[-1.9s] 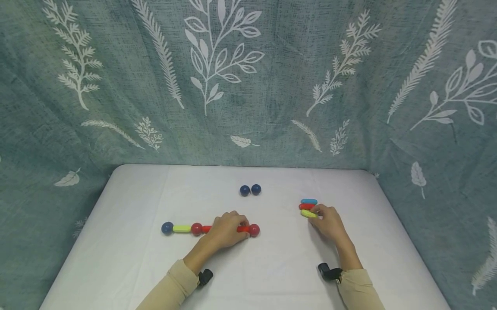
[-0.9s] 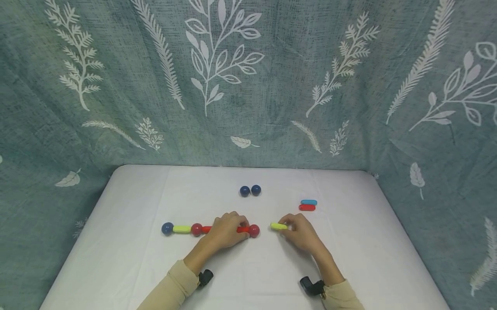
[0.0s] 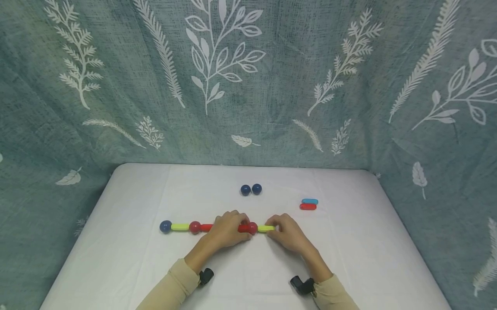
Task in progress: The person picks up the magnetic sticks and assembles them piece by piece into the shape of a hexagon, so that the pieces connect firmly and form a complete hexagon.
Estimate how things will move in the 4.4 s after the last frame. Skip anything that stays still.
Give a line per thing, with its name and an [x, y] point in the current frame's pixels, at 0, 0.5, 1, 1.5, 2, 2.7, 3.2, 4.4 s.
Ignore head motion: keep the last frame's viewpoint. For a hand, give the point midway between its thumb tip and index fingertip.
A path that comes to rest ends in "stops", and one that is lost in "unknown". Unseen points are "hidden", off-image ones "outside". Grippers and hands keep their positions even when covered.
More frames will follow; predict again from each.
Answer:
yellow-green magnetic stick: [266, 228] [256, 230] [254, 229] [254, 229] [254, 229] [254, 229] [254, 229] [252, 221]
dark blue magnetic ball: [257, 189] [257, 189] [257, 189] [257, 189] [257, 189] [269, 211] [270, 228] [266, 220]
left hand: [256, 227] [257, 228] [256, 228] [256, 228] [256, 228] [256, 228] [256, 228] [203, 226]
right hand: [272, 227] [262, 227] [263, 217] [265, 187] [263, 187] [273, 208] [274, 224] [270, 217]

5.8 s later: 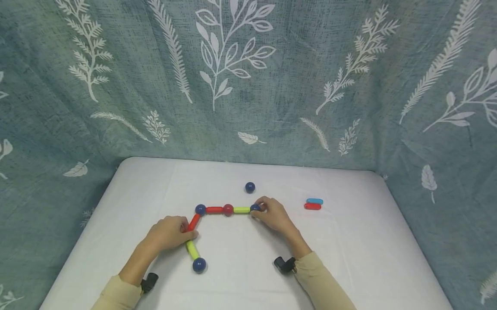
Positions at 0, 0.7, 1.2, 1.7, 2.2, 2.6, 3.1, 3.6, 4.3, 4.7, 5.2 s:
chain of magnetic sticks and balls: [195, 221] [192, 234] [191, 233] [194, 237] [195, 238] stops
yellow-green magnetic stick: [241, 210] [234, 211] [231, 209] stops
dark blue magnetic ball: [256, 209] [248, 208] [245, 212] [238, 210] stops
red magnetic stick: [313, 207] [313, 207] [313, 207] [313, 207] [313, 207] [313, 207] [313, 207] [312, 207] [309, 207] [283, 208] [256, 212]
left hand: [201, 232] [224, 213] [223, 206] [220, 202] [236, 206] stops
right hand: [259, 207] [252, 205] [250, 209] [244, 207] [245, 205] [267, 204] [301, 205] [320, 204] [314, 207] [290, 207] [264, 212]

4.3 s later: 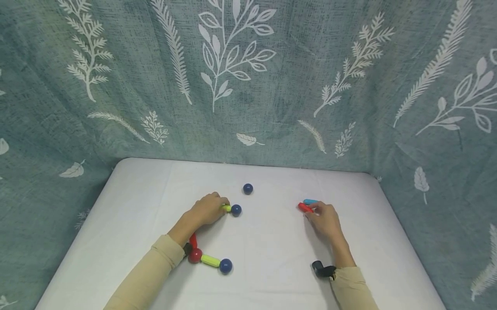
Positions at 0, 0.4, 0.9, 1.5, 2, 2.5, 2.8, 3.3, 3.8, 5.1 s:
chain of magnetic sticks and balls: [193, 241] [194, 241] [193, 242] [194, 243] [195, 260] stops
red magnetic stick: [306, 208] [281, 209] [255, 213] [249, 214] [244, 212] [243, 211] [243, 211] stops
dark blue magnetic ball: [248, 189] [248, 189] [248, 189] [248, 189] [248, 189] [248, 189] [248, 189] [248, 189] [254, 194] [255, 221]
left hand: [234, 206] [234, 206] [234, 206] [236, 206] [246, 210] stops
right hand: [311, 208] [288, 208] [262, 213] [256, 213] [252, 211] [254, 200] [256, 188] [254, 186] [260, 191] [260, 218]

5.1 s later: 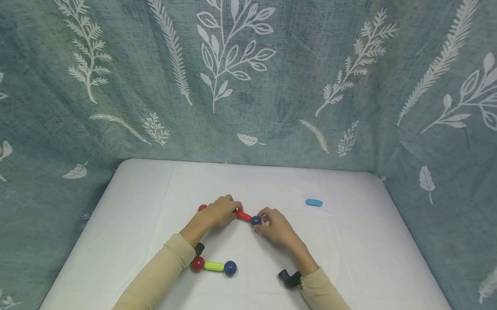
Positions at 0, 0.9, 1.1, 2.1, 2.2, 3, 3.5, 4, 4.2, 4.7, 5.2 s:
chain of magnetic sticks and balls: [197, 263] [198, 264] [198, 264] [198, 263] [197, 263] [198, 264] [198, 264] [198, 264] [197, 264] [194, 253] [190, 243]
light blue magnetic stick: [314, 202] [314, 202] [314, 202] [314, 202] [314, 202] [294, 211] [273, 229] [264, 235] stops
right hand: [261, 219] [292, 209] [307, 203] [318, 200] [318, 200] [298, 209] [278, 228] [270, 234] stops

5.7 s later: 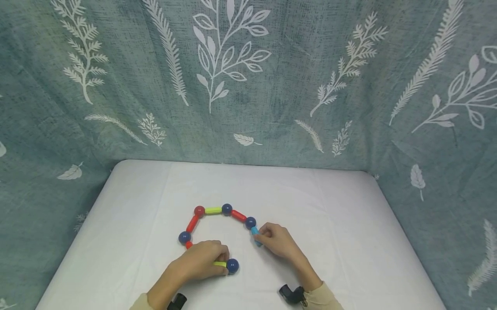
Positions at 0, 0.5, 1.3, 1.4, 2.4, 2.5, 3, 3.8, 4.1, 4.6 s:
chain of magnetic sticks and balls: [189, 245] [195, 247] [202, 248] [202, 248] [209, 252] [211, 249] [231, 232] stops
yellow-green magnetic stick: [214, 210] [213, 211] [213, 212] [213, 212] [215, 211] [219, 209] [245, 198] [250, 195] stops
dark blue magnetic ball: [227, 209] [226, 209] [226, 208] [226, 208] [228, 208] [232, 206] [257, 199] [263, 196] stops
red magnetic stick: [238, 216] [239, 216] [238, 214] [238, 214] [240, 214] [244, 214] [267, 209] [271, 205] stops
dark blue magnetic ball: [251, 223] [251, 221] [250, 221] [250, 221] [252, 220] [256, 220] [277, 216] [281, 213] stops
light blue magnetic stick: [256, 235] [253, 235] [251, 235] [251, 235] [252, 236] [255, 236] [272, 231] [274, 226] stops
left hand: [235, 264] [245, 257] [252, 250] [252, 249] [209, 231] [212, 228] [234, 212] [236, 207] [236, 205] [233, 211]
right hand: [262, 233] [259, 233] [256, 234] [256, 234] [253, 217] [256, 217] [277, 214] [282, 210] stops

